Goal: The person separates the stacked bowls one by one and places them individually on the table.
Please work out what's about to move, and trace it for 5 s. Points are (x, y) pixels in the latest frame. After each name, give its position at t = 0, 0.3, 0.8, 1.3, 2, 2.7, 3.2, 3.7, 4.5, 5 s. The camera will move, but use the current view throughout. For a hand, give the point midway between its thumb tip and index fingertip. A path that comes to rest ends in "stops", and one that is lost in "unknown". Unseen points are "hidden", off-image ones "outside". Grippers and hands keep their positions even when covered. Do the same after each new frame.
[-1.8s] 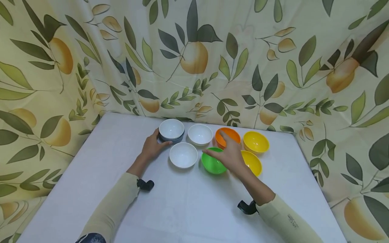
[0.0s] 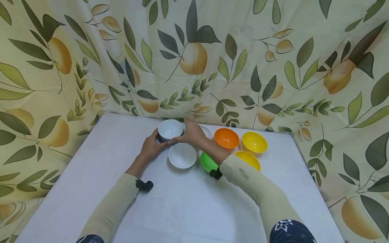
white bowl: (171, 130) (170, 129) (169, 129) (169, 130) (170, 128) (171, 126) (173, 126) (179, 128) (186, 130) (192, 133)
right hand: (185, 129) (183, 130) (182, 133) (182, 135) (181, 132) (180, 129) (182, 129) (188, 130) (195, 132) (201, 135)

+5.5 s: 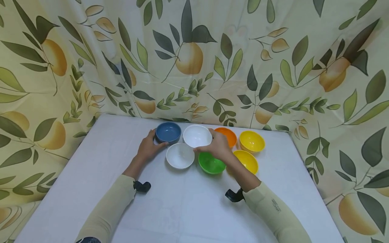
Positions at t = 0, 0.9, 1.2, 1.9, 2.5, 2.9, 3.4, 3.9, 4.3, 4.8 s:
white bowl: (198, 137) (211, 143) (215, 144) (229, 148) (242, 151) (256, 154) (270, 158) (275, 162) (274, 166) (273, 166)
right hand: (206, 140) (219, 145) (224, 146) (239, 150) (250, 153) (262, 156) (278, 161) (283, 165) (282, 170) (281, 170)

